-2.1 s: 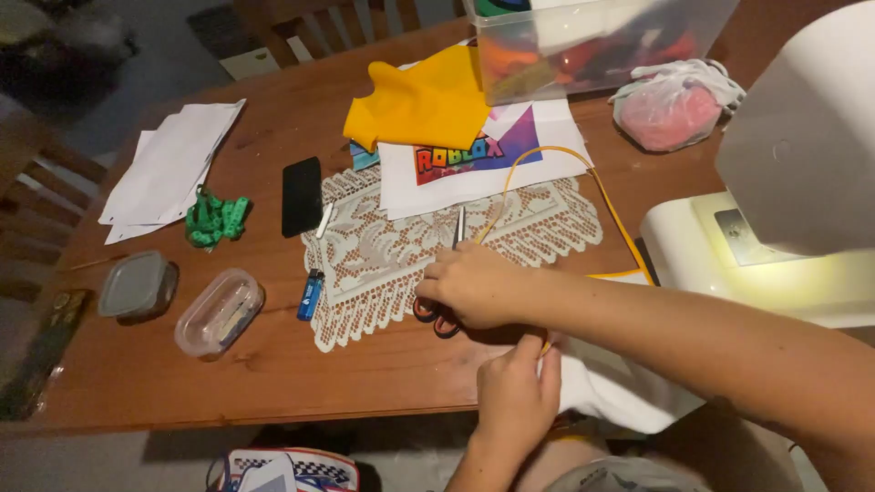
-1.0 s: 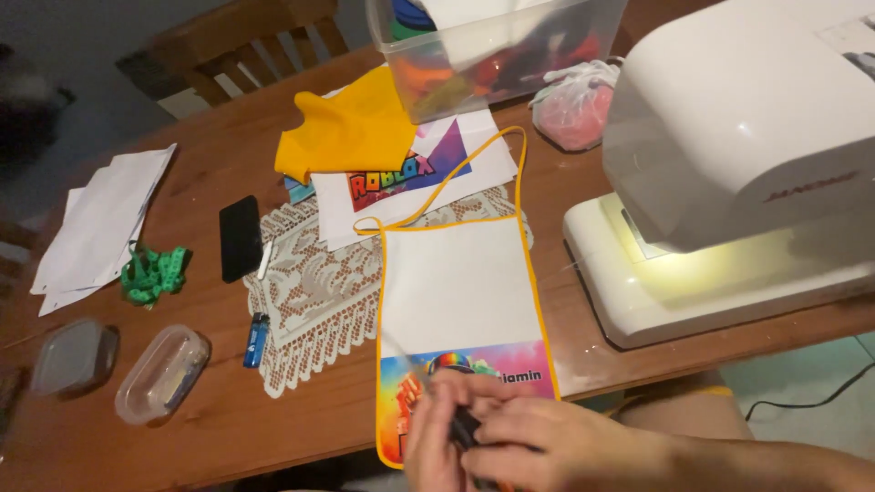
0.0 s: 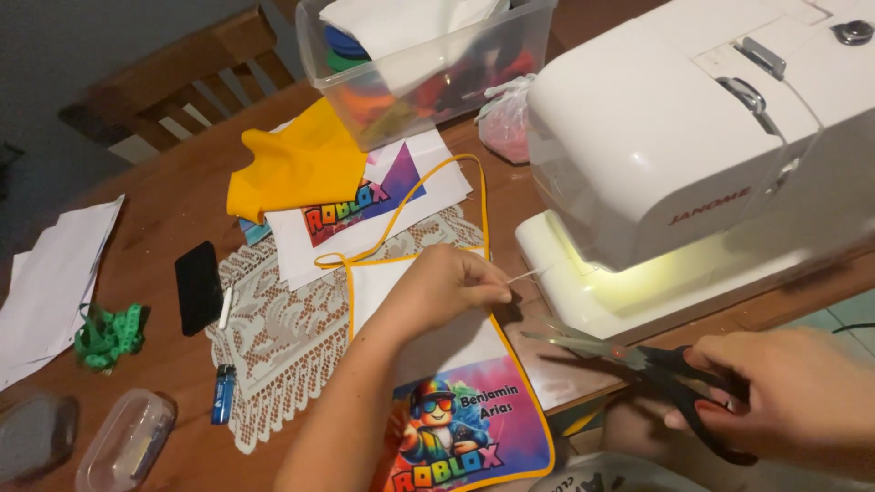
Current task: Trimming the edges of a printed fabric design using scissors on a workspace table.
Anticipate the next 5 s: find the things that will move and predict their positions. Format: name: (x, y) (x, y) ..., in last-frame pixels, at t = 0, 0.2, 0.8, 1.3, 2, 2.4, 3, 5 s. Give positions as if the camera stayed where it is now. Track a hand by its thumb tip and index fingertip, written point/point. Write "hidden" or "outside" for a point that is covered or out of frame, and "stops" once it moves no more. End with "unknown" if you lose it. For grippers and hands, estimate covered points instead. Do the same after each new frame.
black and red scissors: (632, 359) (611, 335) (628, 323) (578, 317) (585, 438) (627, 468) (663, 409) (699, 384)
left hand: (509, 296)/(511, 297) (511, 290)/(517, 285) (518, 291)/(527, 284) (523, 298)/(528, 297) (512, 262)/(515, 262) (480, 219)/(483, 234) (539, 256)/(526, 265) unknown
right hand: (680, 421)/(717, 403) (661, 388)/(704, 361) (698, 382)/(728, 348) (649, 354)/(676, 316) (679, 468)/(691, 432) (728, 477)/(739, 470) (697, 466)/(714, 456) (672, 420)/(680, 370)

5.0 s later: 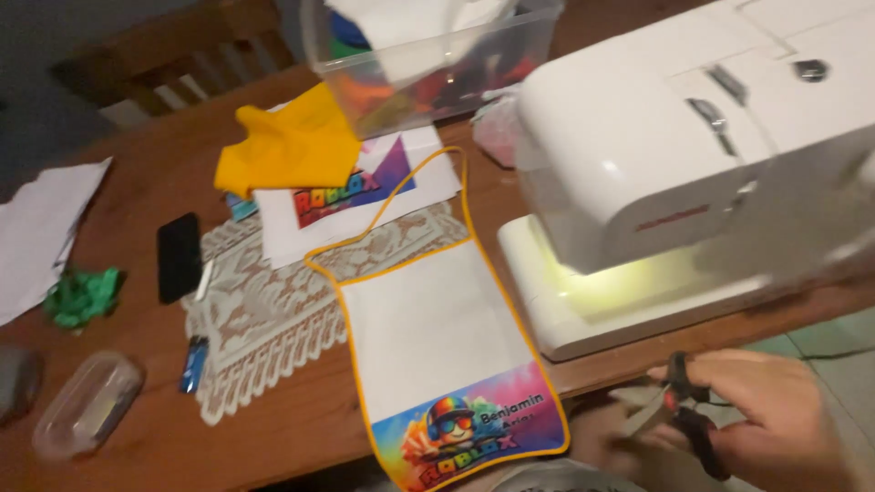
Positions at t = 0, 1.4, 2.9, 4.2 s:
black and red scissors: (673, 403) (455, 366) (429, 426) (471, 360)
Roblox print apron with yellow trim: (444, 358) (450, 361) (390, 348) (388, 353)
right hand: (643, 435)/(657, 388) (451, 420)/(449, 351) (435, 424)/(431, 407) (452, 407)/(456, 391)

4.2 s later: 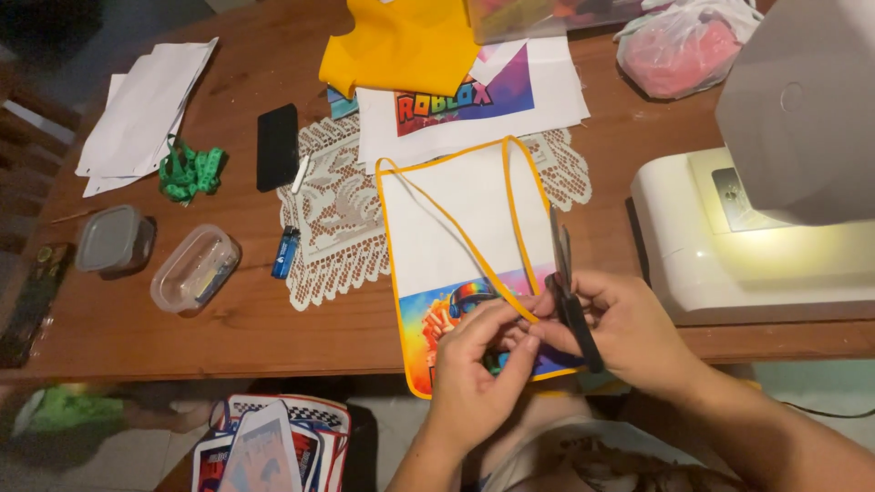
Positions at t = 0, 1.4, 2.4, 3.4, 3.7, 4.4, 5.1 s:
black and red scissors: (565, 290) (572, 268) (552, 322) (575, 331) (602, 333) (600, 401) (590, 396)
left hand: (530, 333)/(534, 301) (513, 328)/(521, 335) (515, 341)/(510, 322) (530, 353)/(537, 346) (522, 346)/(522, 341) (518, 342)/(517, 323) (541, 369)/(548, 367)
right hand: (536, 332)/(542, 317) (531, 324)/(545, 306) (537, 350)/(550, 337) (545, 352)/(563, 342) (565, 369)/(575, 343) (653, 455)/(643, 475) (597, 454)/(611, 461)

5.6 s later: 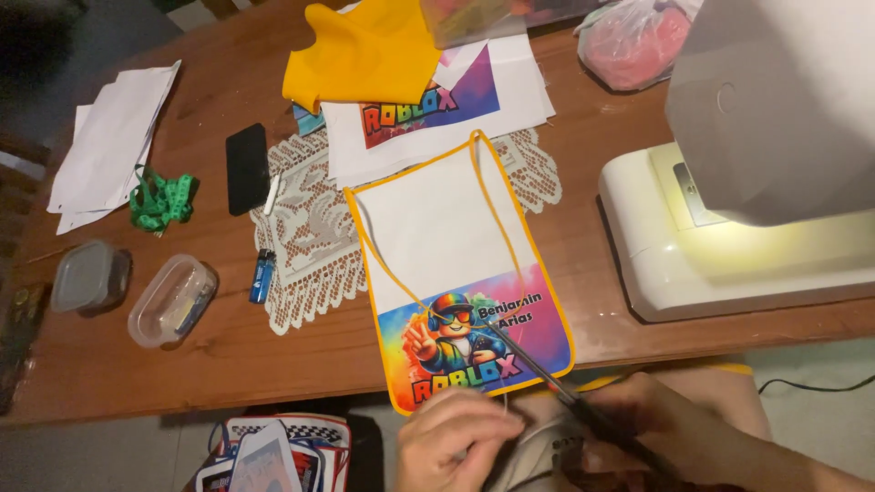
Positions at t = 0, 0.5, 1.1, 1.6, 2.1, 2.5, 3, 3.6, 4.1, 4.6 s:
black and red scissors: (569, 396) (623, 365) (618, 389) (580, 396) (614, 320) (548, 260) (587, 250) (574, 251) (574, 267) (568, 266)
left hand: (501, 427)/(509, 433) (440, 405)/(442, 397) (494, 321)/(504, 313) (484, 346)/(494, 327) (504, 355)/(501, 347) (502, 372)/(491, 373) (495, 361)/(498, 347) (495, 357)/(506, 356) (496, 353)/(496, 347) (498, 356)/(494, 364)
right hand: (582, 440)/(599, 447) (631, 436)/(640, 433) (635, 440)/(642, 450) (627, 453)/(612, 457) (583, 396)/(577, 389) (511, 335)/(526, 325) (521, 326)/(533, 327) (526, 346)/(518, 317) (525, 351)/(515, 326) (525, 355)/(518, 328)

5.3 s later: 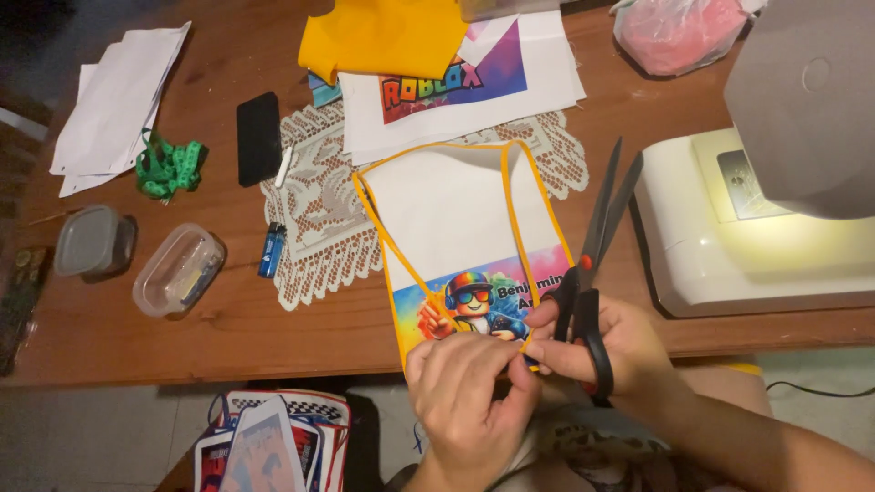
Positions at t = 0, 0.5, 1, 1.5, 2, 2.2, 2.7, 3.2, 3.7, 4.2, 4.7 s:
black and red scissors: (587, 267) (596, 258) (592, 259) (595, 258) (593, 262) (597, 259) (595, 259) (590, 263) (591, 265) (563, 407) (548, 411)
left hand: (516, 353)/(516, 353) (498, 348)/(505, 346) (508, 348)/(507, 355) (517, 351)/(514, 348) (509, 350)/(513, 353) (494, 353)/(501, 361) (512, 347)/(513, 349) (503, 357)/(507, 368) (499, 361)/(502, 363) (462, 341)/(461, 346) (454, 355)/(451, 350)
right hand: (536, 351)/(534, 325) (536, 343)/(539, 320) (534, 346)/(538, 321) (533, 346)/(536, 325) (532, 347)/(534, 325) (533, 343)/(533, 324) (533, 343)/(533, 322) (532, 348)/(531, 328) (532, 347)/(535, 324) (615, 472)/(631, 485) (594, 468)/(615, 478)

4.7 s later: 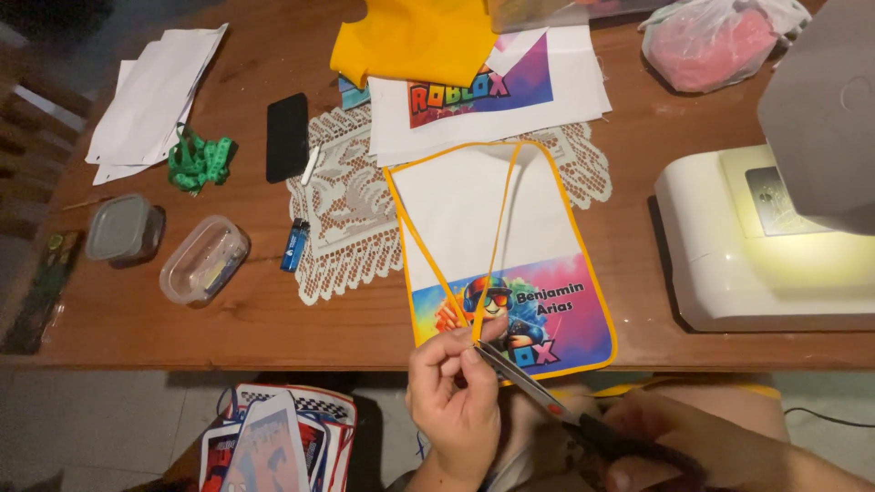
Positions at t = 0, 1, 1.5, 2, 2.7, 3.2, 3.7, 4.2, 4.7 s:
black and red scissors: (563, 414) (658, 356) (650, 353) (660, 348) (699, 331) (652, 355) (602, 343) (615, 334) (607, 333)
Roblox print apron with yellow trim: (495, 267) (494, 260) (480, 255) outside outside outside hidden hidden hidden
left hand: (472, 352)/(469, 348) (373, 213)/(374, 203) (352, 191)/(359, 186) outside outside (194, 405)/(163, 394) (466, 287)/(467, 268) (425, 105)/(425, 94) (519, 60)/(514, 22)
right hand: (610, 472)/(629, 484) (647, 424)/(638, 409) (629, 410)/(627, 397) (634, 402)/(630, 391) (680, 369)/(662, 353) (637, 405)/(625, 368) (600, 383)/(590, 329) (608, 374)/(609, 332) (645, 360)/(603, 336)

